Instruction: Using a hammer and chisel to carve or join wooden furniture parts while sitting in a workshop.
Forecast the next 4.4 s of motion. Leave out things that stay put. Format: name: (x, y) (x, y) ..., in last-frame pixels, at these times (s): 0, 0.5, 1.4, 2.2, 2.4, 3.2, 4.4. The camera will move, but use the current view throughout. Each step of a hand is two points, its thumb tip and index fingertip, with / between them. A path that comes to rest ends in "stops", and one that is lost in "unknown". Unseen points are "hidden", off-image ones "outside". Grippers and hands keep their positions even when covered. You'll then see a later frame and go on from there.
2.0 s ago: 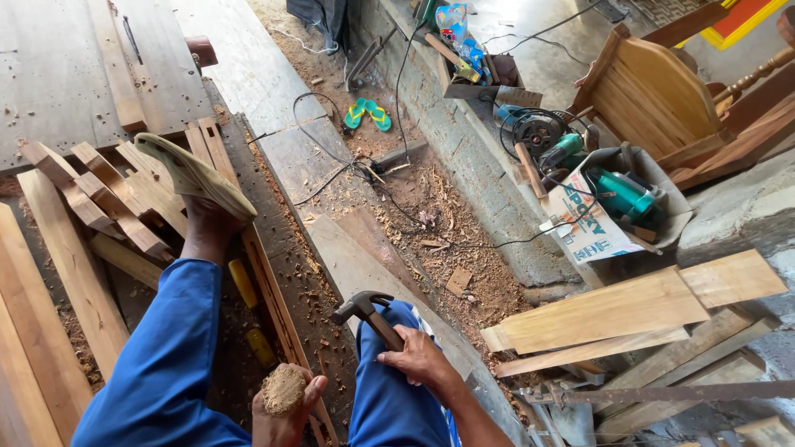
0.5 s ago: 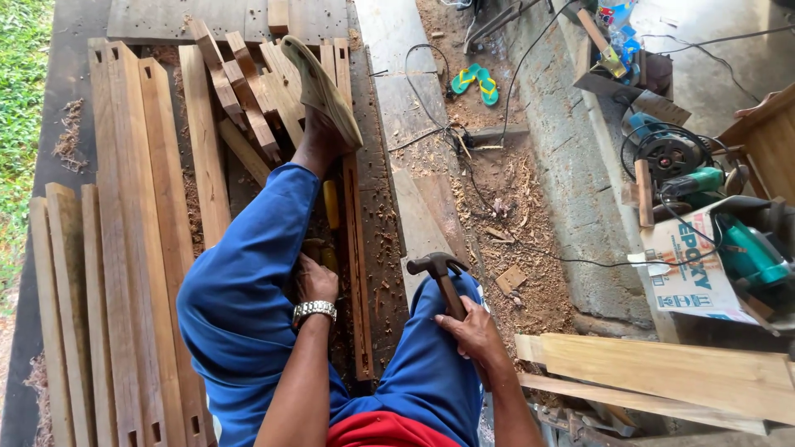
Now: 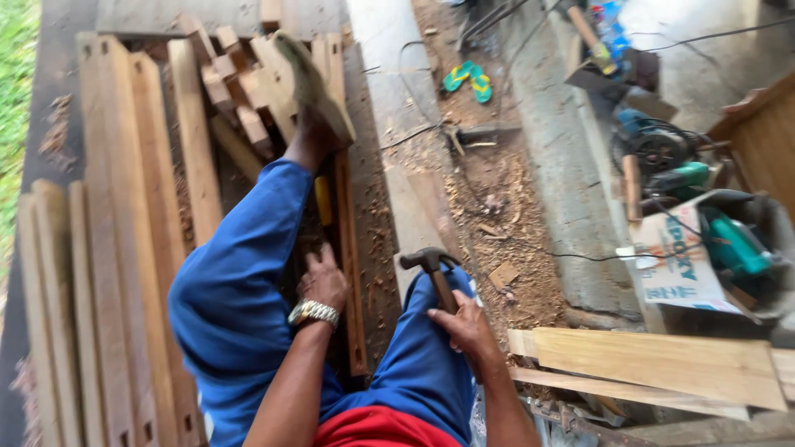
claw hammer: (436, 273) (435, 272) (431, 269) (435, 268) (431, 266) (462, 316) (507, 359)
narrow chisel with yellow handle: hidden hidden (324, 249) (326, 259) (327, 265) (333, 248) (358, 312)
left hand: (337, 272)/(327, 247) (328, 268)/(329, 247) (350, 259)/(344, 249) (357, 266)/(355, 257) (357, 273)/(356, 265) (361, 260)/(358, 250) (379, 330)/(366, 310)
right hand: (430, 312)/(450, 293) (429, 307)/(445, 306) (424, 308)/(445, 302) (426, 306)/(446, 300) (424, 306)/(446, 295) (440, 359)/(462, 349) (469, 386)/(491, 386)

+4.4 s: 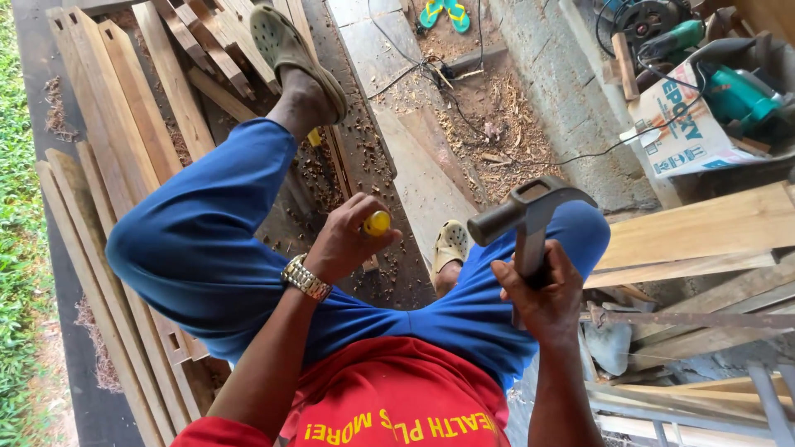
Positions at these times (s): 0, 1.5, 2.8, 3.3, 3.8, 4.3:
claw hammer: (532, 233) (470, 235) (451, 236) (455, 241) (443, 245) (436, 244)
narrow chisel with yellow handle: (376, 223) (397, 305) (406, 288) (411, 296) (413, 296) (366, 261)
left hand: (399, 233)/(383, 216) (405, 313)/(410, 310) (414, 301)/(421, 296) (416, 311)/(427, 297) (419, 310)/(430, 301) (396, 316)/(398, 311)
right hand: (497, 266)/(519, 263) (455, 253)/(466, 255) (449, 257)/(469, 255) (454, 267)/(475, 265) (446, 275)/(465, 268) (441, 278)/(453, 271)

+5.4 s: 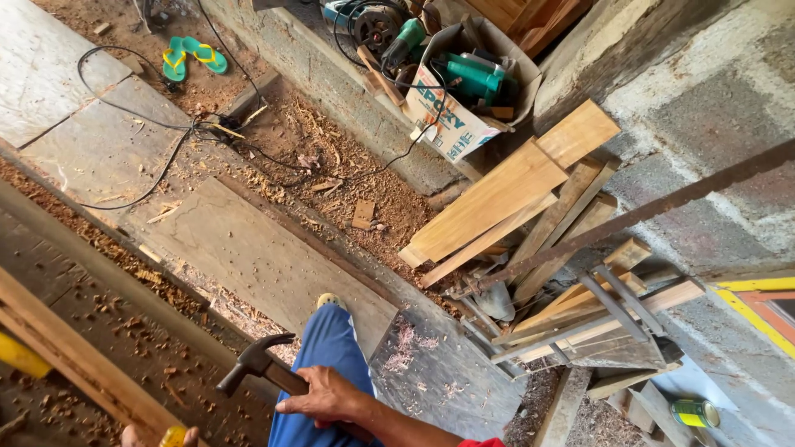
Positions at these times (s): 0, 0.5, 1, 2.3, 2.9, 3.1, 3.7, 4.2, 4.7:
claw hammer: (273, 370) (266, 367) (267, 335) (338, 391) (349, 395) (347, 400) (345, 399) (326, 440) (329, 442)
narrow chisel with yellow handle: hidden hidden (196, 423) outside outside outside outside outside (283, 438)
right hand: (281, 409)/(296, 381) (273, 403)/(281, 387) (274, 372)/(281, 356) (345, 405)/(360, 389) (352, 407)/(348, 392) (351, 410)/(346, 394) (346, 411)/(337, 400) (326, 443)/(338, 424) (328, 432)/(339, 420)

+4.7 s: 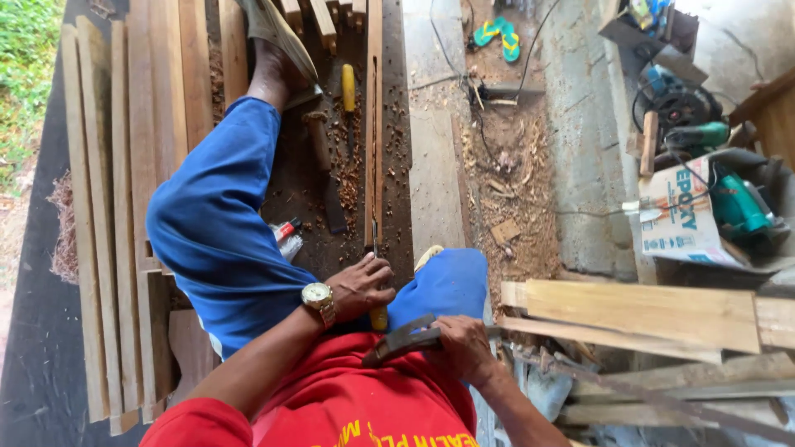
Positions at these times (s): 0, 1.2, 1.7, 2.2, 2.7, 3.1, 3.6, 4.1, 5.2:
claw hammer: (416, 337) (406, 309) (405, 314) (410, 313) (415, 311) (413, 298) (421, 302) (413, 301) (429, 290)
narrow chisel with yellow handle: (378, 298) (375, 274) (376, 272) (383, 269) (384, 270) (384, 263) (387, 265) (383, 261) (381, 255)
left hand: (378, 302)/(388, 293) (376, 274)/(387, 267) (377, 270)/(387, 263) (386, 263)/(400, 258) (386, 268)/(399, 259) (388, 264)/(400, 256) (388, 262)/(401, 254) (385, 261)/(400, 253) (383, 248)/(391, 242)
right hand: (422, 331)/(437, 333) (418, 316)/(423, 312) (416, 314)/(422, 310) (414, 316)/(424, 313) (417, 310)/(432, 315) (425, 303)/(434, 302) (427, 300)/(432, 298) (416, 305)/(428, 304) (423, 292)/(430, 291)

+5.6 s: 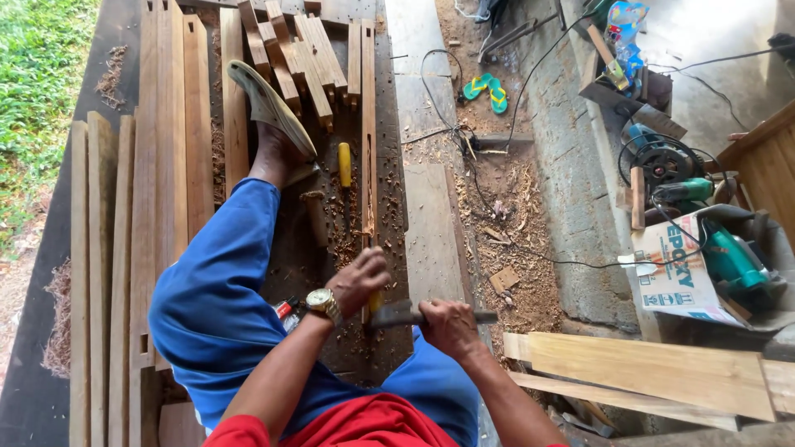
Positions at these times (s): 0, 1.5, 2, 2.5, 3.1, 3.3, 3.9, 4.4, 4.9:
claw hammer: (406, 317) (405, 295) (410, 301) (401, 297) (405, 295) (402, 306) (424, 338) (399, 356) (402, 385)
narrow chisel with yellow handle: (374, 293) (374, 270) (373, 267) (373, 269) (376, 272) (375, 228) (370, 277) (370, 287) (352, 319)
left hand: (376, 283)/(386, 278) (381, 261)/(389, 260) (379, 264)/(386, 259) (376, 264)/(385, 258) (381, 262)/(388, 260) (384, 214)/(388, 211) (375, 275)/(383, 269) (375, 299)/(381, 285) (366, 331)/(375, 319)
right hand: (420, 319)/(426, 321) (414, 297)/(422, 301) (412, 306)/(418, 304) (414, 298)/(424, 304) (419, 301)/(428, 306) (410, 311)/(418, 314) (422, 351)/(429, 347) (400, 358)/(408, 355) (406, 388)/(418, 385)

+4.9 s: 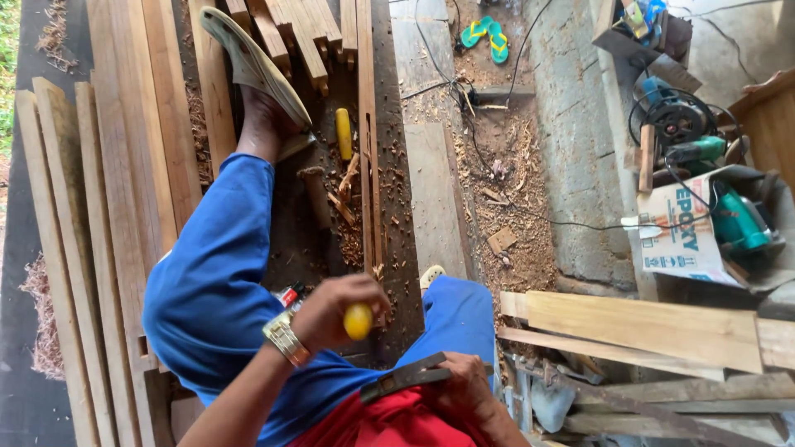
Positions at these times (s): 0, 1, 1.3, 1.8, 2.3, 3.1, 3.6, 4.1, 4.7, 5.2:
claw hammer: (412, 376) (414, 331) (404, 327) (409, 316) stops
narrow chisel with yellow handle: (359, 314) (379, 257) (370, 252) (389, 302) (413, 355) (389, 335) (389, 339) (393, 341) (393, 332) (384, 327)
left hand: (375, 326)/(384, 314) (384, 271)/(354, 228) (375, 263)/(357, 227) (397, 305)/(423, 291) (380, 309)/(353, 262) (377, 292)/(359, 264) stops
right hand: (417, 378)/(428, 375) (417, 360)/(424, 339) (405, 355)/(415, 333) (442, 316)/(423, 312) (407, 364)/(406, 347) (386, 334)/(383, 338) (389, 340)/(386, 344) (390, 344)/(389, 351) (388, 340)/(388, 338) (380, 331)/(376, 342)

